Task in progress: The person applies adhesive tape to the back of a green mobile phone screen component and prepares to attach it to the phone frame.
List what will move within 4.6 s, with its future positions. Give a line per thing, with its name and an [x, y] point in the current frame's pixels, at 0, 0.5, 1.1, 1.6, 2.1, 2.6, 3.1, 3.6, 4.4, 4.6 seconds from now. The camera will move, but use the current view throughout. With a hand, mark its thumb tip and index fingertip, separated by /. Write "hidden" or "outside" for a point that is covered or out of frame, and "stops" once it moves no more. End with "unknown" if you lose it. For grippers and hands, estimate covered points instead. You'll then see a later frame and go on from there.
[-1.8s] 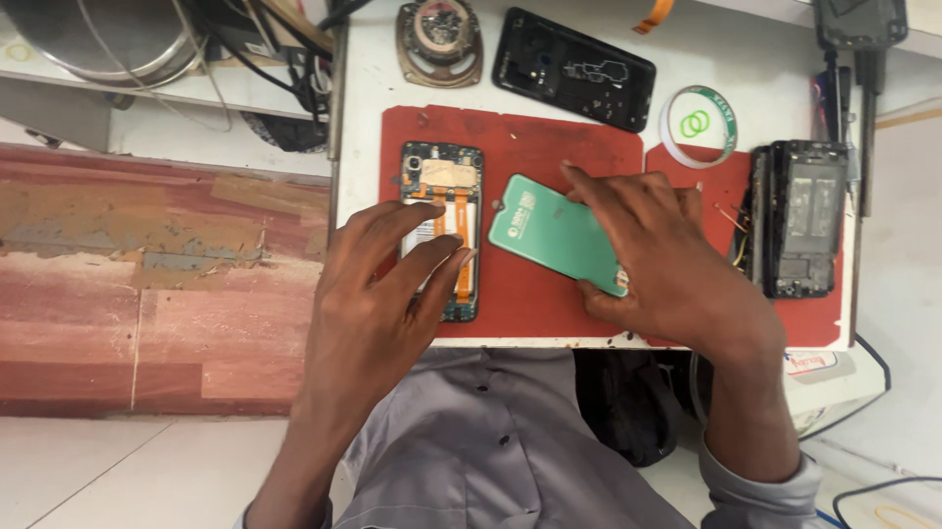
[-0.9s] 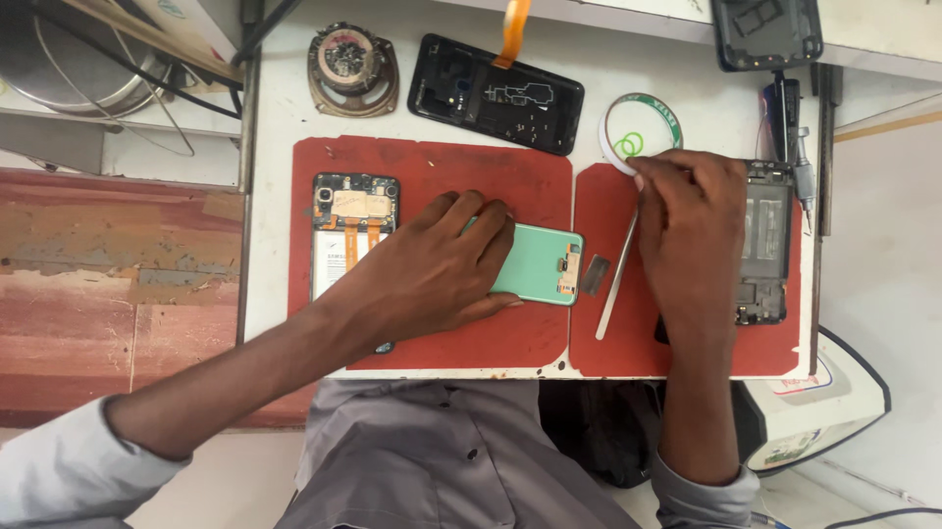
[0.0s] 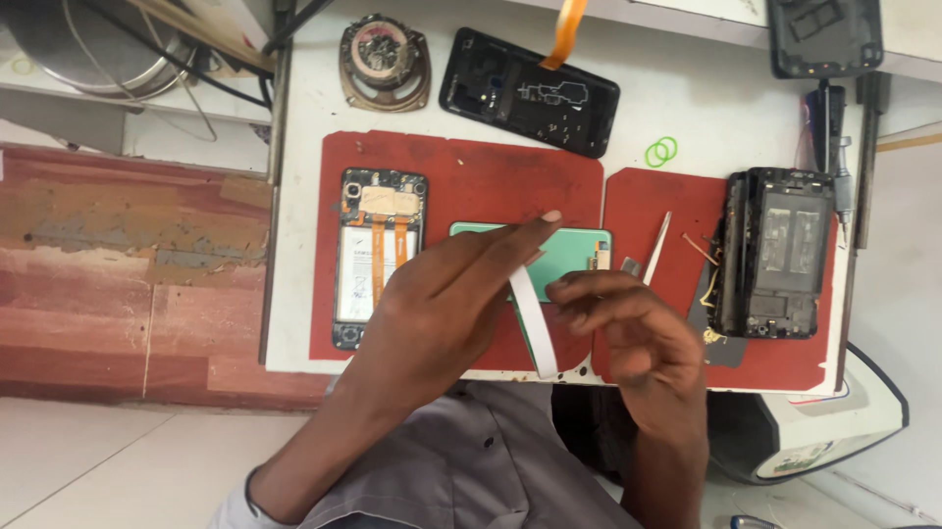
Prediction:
white tape roll with green core: [533, 320] [545, 299] [501, 349] [511, 307] [528, 288] [530, 289] [528, 290] [516, 297] [562, 242] [563, 244]
left hand: [502, 279]/[547, 212] [506, 265]/[510, 205] [475, 290]/[498, 248] [464, 307]/[511, 271] [497, 310]/[496, 245] [510, 304]/[514, 267] [493, 275]/[487, 246] [466, 303]/[460, 278] [469, 290]/[461, 251] [480, 288]/[470, 236]
right hand: [628, 363]/[584, 325] [561, 368]/[571, 352] [527, 399]/[546, 347] [509, 339]/[528, 334] [519, 339]/[538, 328] [531, 324]/[540, 332] [531, 324]/[560, 305] [519, 306]/[530, 273] [539, 217]/[541, 193] [550, 218]/[552, 191]

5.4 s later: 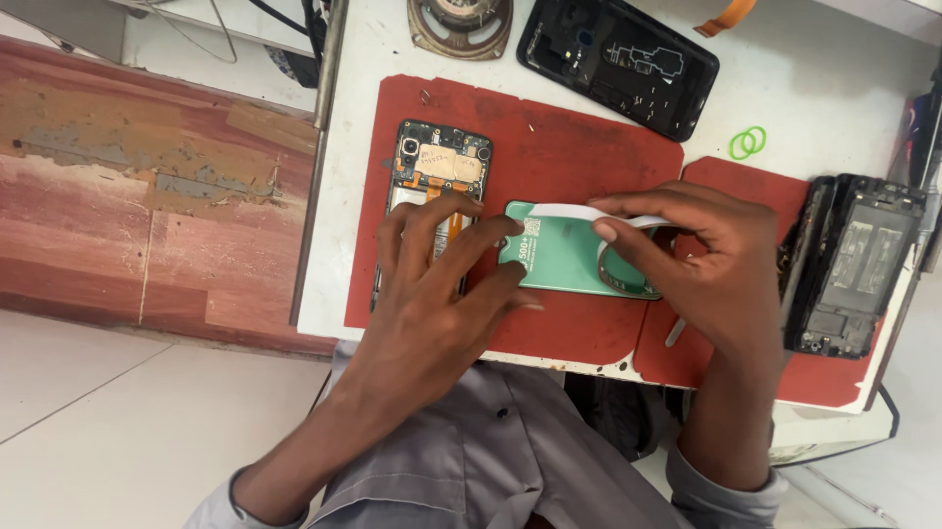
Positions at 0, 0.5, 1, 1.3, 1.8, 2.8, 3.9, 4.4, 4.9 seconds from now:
white tape roll with green core: [639, 256] [625, 263] [623, 266] [625, 266] [624, 266] [624, 267] [644, 256] stops
left hand: [530, 306]/[514, 277] [516, 288]/[509, 243] [515, 288]/[505, 226] [518, 288]/[501, 229] [518, 287]/[503, 230] [517, 290]/[503, 230] [507, 256]/[521, 204] stops
right hand: [599, 223]/[603, 194] [578, 223]/[585, 192] [577, 224]/[583, 193] [580, 223]/[584, 192] [578, 223]/[585, 192] [582, 221]/[587, 194] [588, 243]/[589, 208] stops

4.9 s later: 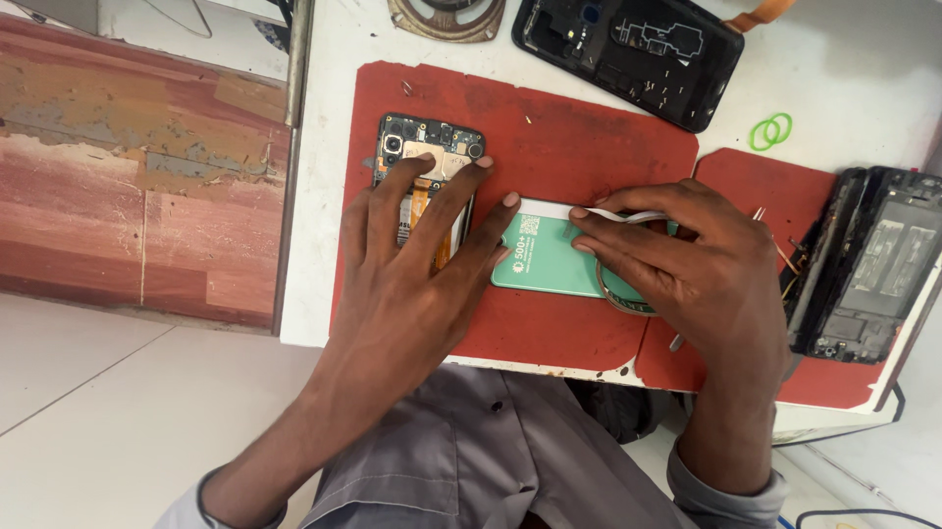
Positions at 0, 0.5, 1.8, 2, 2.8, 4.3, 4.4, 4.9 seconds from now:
white tape roll with green core: [642, 263] [642, 264] [656, 284] [662, 286] [662, 287] [686, 292] stops
left hand: [498, 261]/[510, 206] [498, 261]/[509, 206] [517, 272]/[516, 220] [515, 270]/[518, 225] [506, 274]/[517, 228] [527, 293]/[511, 216] stops
right hand: [582, 244]/[585, 209] [584, 248]/[586, 210] [607, 249]/[611, 213] [610, 247]/[614, 211] [612, 246]/[613, 217] [631, 253]/[640, 219] stops

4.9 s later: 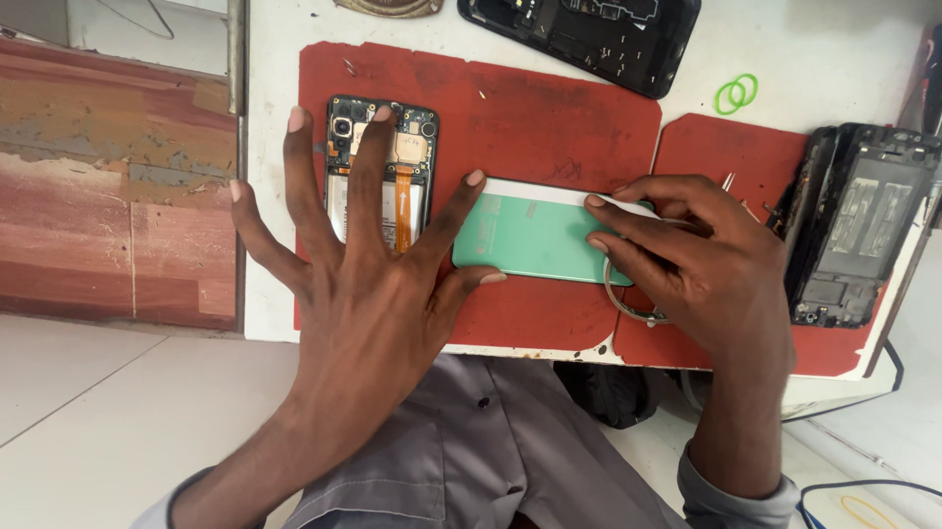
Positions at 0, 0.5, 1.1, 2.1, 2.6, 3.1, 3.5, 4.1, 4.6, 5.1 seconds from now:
green phone screen panel: [545, 232] [546, 233] [559, 238] [559, 235] [563, 238] [551, 233] [553, 229] [553, 230] [552, 228] [551, 239]
white tape roll with green core: [649, 272] [650, 272] [654, 275] [665, 268] [671, 270] [691, 270] [703, 265] [697, 268] [697, 269] [704, 280]
left hand: [491, 274]/[469, 199] [487, 280]/[472, 197] [573, 305]/[561, 199] [560, 288]/[563, 190] [598, 228]/[581, 182] [590, 200]/[555, 234] [598, 197]/[553, 235] [596, 198]/[553, 237] [609, 201]/[554, 238] [636, 228]/[572, 258]
right hand: [595, 240]/[602, 202] [598, 237]/[602, 199] [597, 238]/[601, 202] [610, 249]/[617, 203] [630, 241]/[644, 174] [639, 243]/[642, 206] [645, 242]/[649, 205] [643, 239]/[650, 204] [639, 237]/[645, 204] [683, 217]/[692, 193]

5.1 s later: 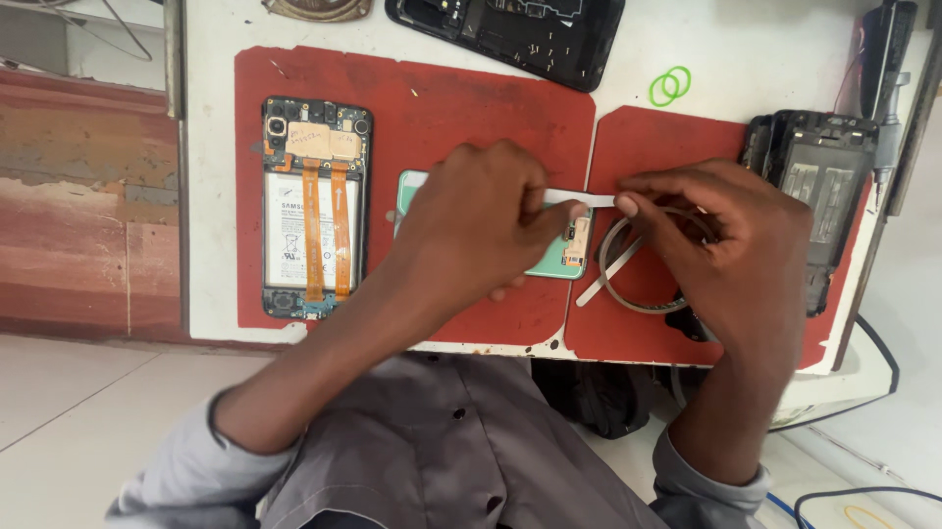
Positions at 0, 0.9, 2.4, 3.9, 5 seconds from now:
white tape roll with green core: [652, 260] [661, 258] [656, 264] [658, 268] [638, 286]
left hand: [578, 211]/[515, 243] [593, 198]/[537, 203] [586, 194]/[552, 217] [585, 198]/[546, 214] [583, 200]/[536, 211]
right hand: [627, 198]/[633, 173] [623, 209]/[632, 192] [617, 217]/[630, 200] [628, 209]/[635, 200] [619, 218]/[622, 213]

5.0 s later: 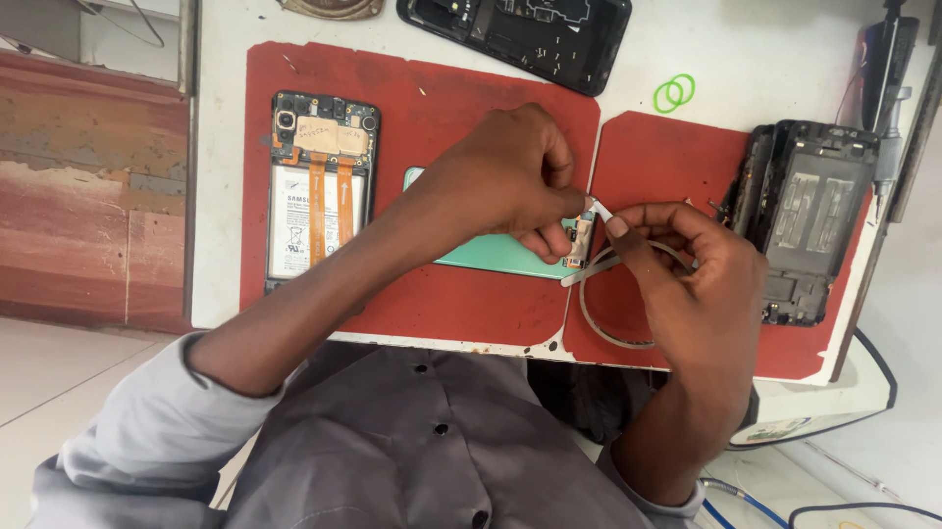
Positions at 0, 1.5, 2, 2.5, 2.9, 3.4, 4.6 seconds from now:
green phone screen panel: [495, 229] [496, 231] [489, 240] [483, 266] [476, 206] [464, 203] [500, 208]
white tape roll with green core: [634, 292] [608, 360] [615, 374] [625, 374] [641, 370] [662, 329] [680, 334]
left hand: [582, 205]/[535, 213] [519, 257]/[523, 196] [515, 267]/[514, 178] [481, 262]/[526, 235] [456, 211]/[390, 82] [471, 261]/[389, 105] [483, 266]/[446, 140]
right hand: [618, 224]/[621, 220] [603, 360]/[620, 326] [624, 359]/[640, 329] [642, 356]/[658, 331] [639, 366]/[661, 333] [660, 325]/[677, 285] [678, 329]/[697, 292]

